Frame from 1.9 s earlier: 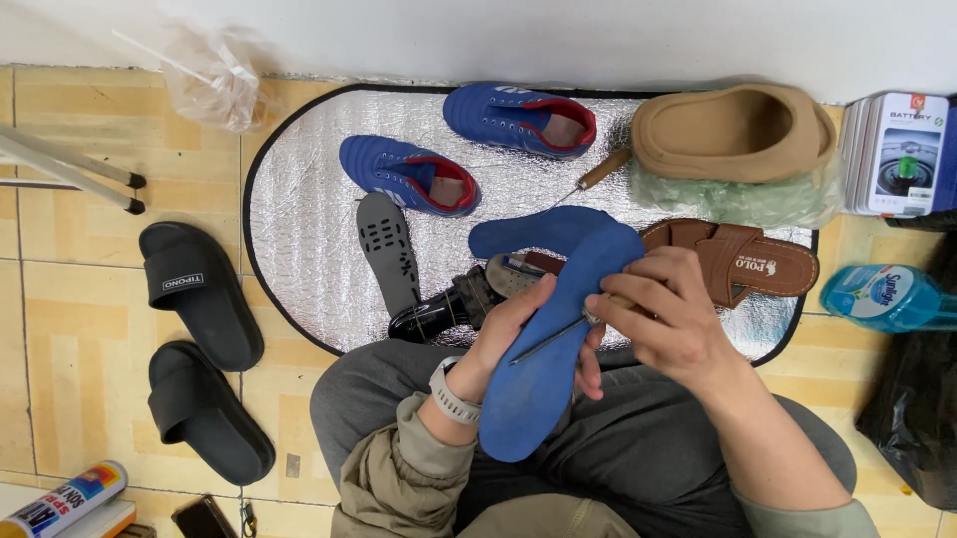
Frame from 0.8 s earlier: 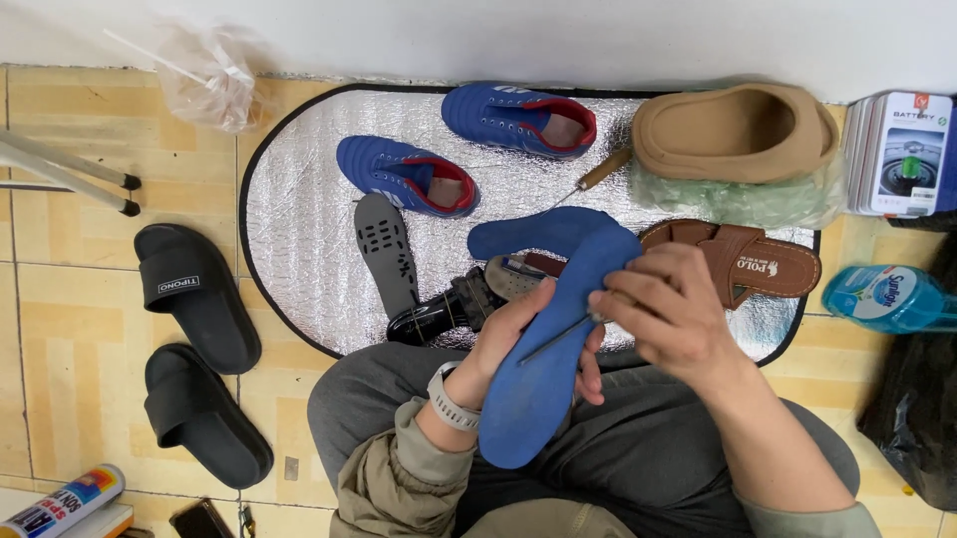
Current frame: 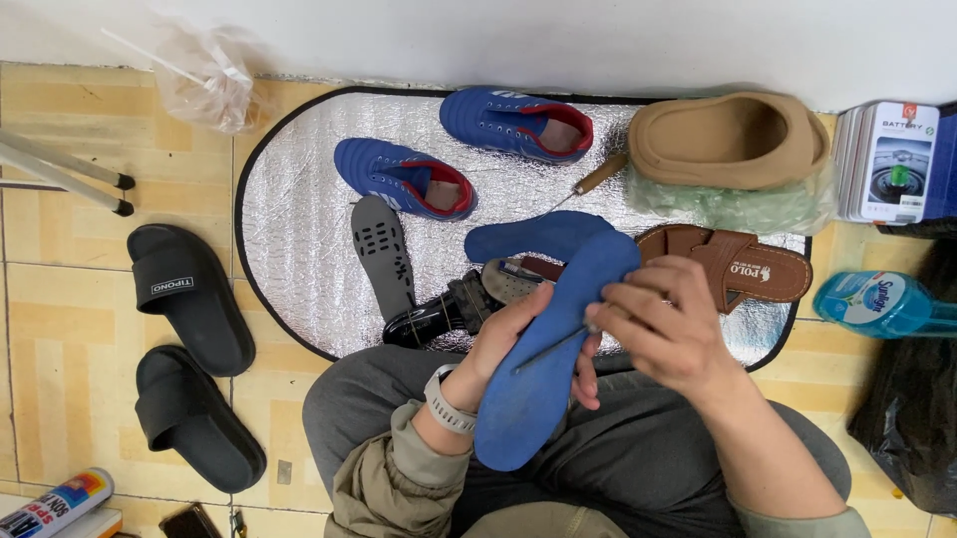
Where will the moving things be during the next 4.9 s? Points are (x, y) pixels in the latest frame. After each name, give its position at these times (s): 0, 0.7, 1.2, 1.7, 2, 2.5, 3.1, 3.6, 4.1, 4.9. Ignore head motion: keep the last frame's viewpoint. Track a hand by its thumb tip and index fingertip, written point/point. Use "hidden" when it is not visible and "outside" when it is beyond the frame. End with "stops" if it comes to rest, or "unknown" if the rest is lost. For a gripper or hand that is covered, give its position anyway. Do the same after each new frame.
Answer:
blue insole: (553, 345) (535, 311) (456, 276) (512, 333) (515, 334) (516, 343) (518, 348) (518, 349) (520, 350) (509, 345)
wooden-handled awl with thick dark shaft: (588, 326) (652, 264) (562, 350) (671, 260) (663, 267) (663, 288) (662, 292) (663, 292) (662, 293) (702, 271)
left hand: (541, 282)/(597, 310) (521, 300)/(582, 272) (475, 293)/(489, 230) (479, 287)/(565, 328) (494, 288)/(559, 321) (507, 294)/(555, 353) (515, 295)/(565, 346) (518, 299)/(573, 342) (516, 303)/(563, 355) (502, 297)/(561, 332)
right hand: (608, 305)/(579, 314) (664, 280)/(645, 262) (579, 370)/(566, 342) (703, 256)/(680, 237) (693, 257)/(676, 242) (685, 275)/(670, 265) (687, 279)/(671, 273) (678, 285)/(664, 276) (696, 290)/(669, 272) (739, 252)/(710, 249)

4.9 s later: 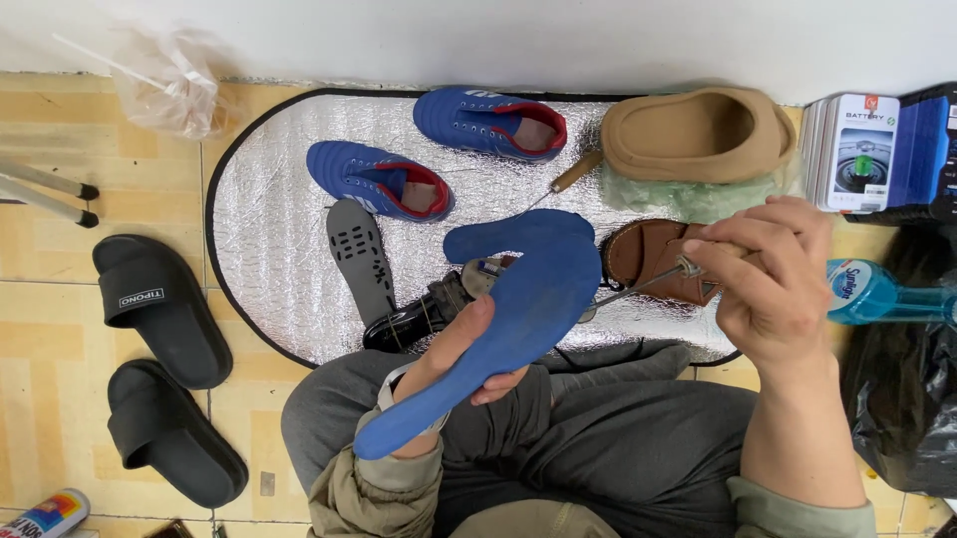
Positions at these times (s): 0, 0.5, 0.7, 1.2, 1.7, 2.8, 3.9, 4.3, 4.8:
wooden-handled awl with thick dark shaft: (677, 267) (637, 290) (633, 294) (629, 283) (607, 287) (611, 282) (603, 281) (587, 299) (582, 307)
left hand: (481, 299)/(542, 331) (480, 298)/(541, 338) (480, 292)/(546, 322) (470, 288)/(541, 314) (470, 284)/(548, 286) (467, 282)/(548, 281) (456, 256)/(536, 338) (467, 284)/(551, 280) (469, 283)/(555, 288)
right hand: (712, 248)/(685, 246) (661, 276)/(644, 270) (642, 287)/(631, 278) (672, 255)/(630, 268) (643, 262)/(606, 277) (642, 251)/(607, 270) (634, 256)/(604, 268) (626, 274)/(588, 289) (626, 289)/(586, 299)

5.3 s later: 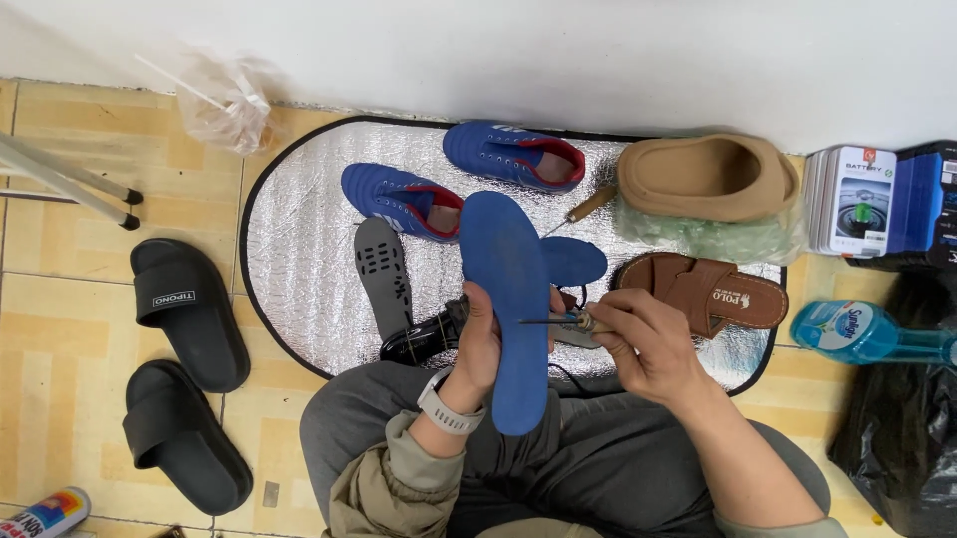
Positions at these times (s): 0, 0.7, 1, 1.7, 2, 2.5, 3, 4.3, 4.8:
blue insole: (514, 311) (508, 304) (514, 310) (513, 314) (510, 309) (534, 327) (516, 313) (516, 313) (512, 337)
wooden-handled awl with thick dark shaft: (579, 320) (573, 315) (614, 285) (554, 331) (552, 344) (559, 319) (546, 344) (539, 355) (639, 279)
left hand: (452, 272)/(560, 287) (465, 286)/(536, 289) (467, 286)/(551, 297) (487, 320)/(508, 328) (483, 310)/(502, 323) (529, 337)/(550, 323) (496, 317)/(509, 327) (494, 299)/(503, 332) (481, 285)/(532, 364)
right hand: (597, 324)/(586, 307) (584, 324)/(576, 302) (617, 306)/(626, 283) (559, 356)/(569, 330) (557, 366)/(565, 342) (561, 338)/(568, 317) (548, 363)/(556, 340) (536, 381)/(541, 355) (652, 282)/(649, 259)

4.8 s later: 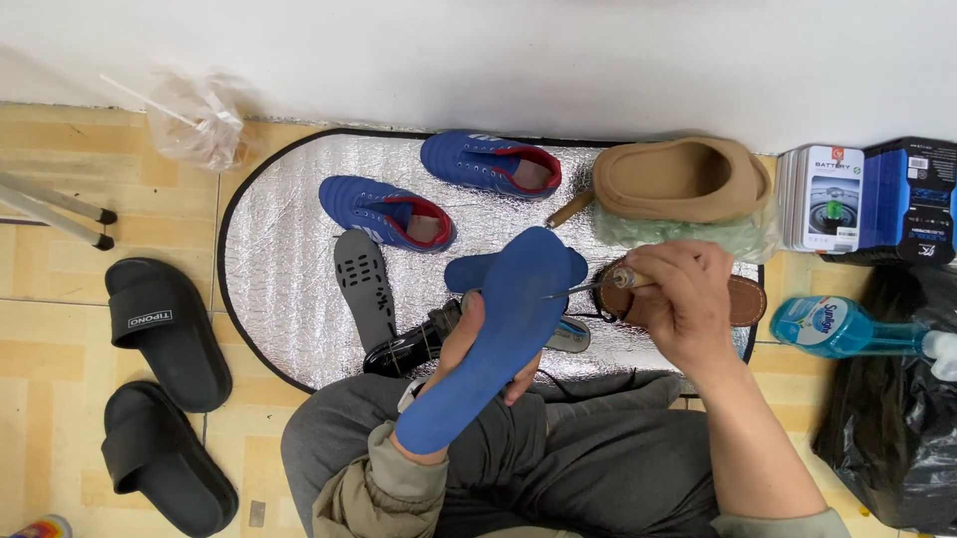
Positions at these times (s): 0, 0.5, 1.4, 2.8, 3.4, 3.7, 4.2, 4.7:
wooden-handled awl with thick dark shaft: (616, 278) (622, 275) (629, 278) (613, 290) (608, 296) (587, 312) (580, 318) (574, 320)
left hand: (461, 289)/(515, 366) (479, 290)/(514, 364) (477, 277)/(496, 374) (464, 277)/(492, 377) (470, 290)/(502, 365) (462, 292)/(505, 368) (467, 288)/(506, 361) (467, 285)/(504, 367)
right hand: (629, 280)/(625, 258) (653, 253)/(623, 260) (658, 248)/(629, 261) (641, 266)/(613, 275) (638, 271)/(608, 276) (622, 295)/(588, 299) (609, 296)/(581, 306) (605, 295)/(583, 313)

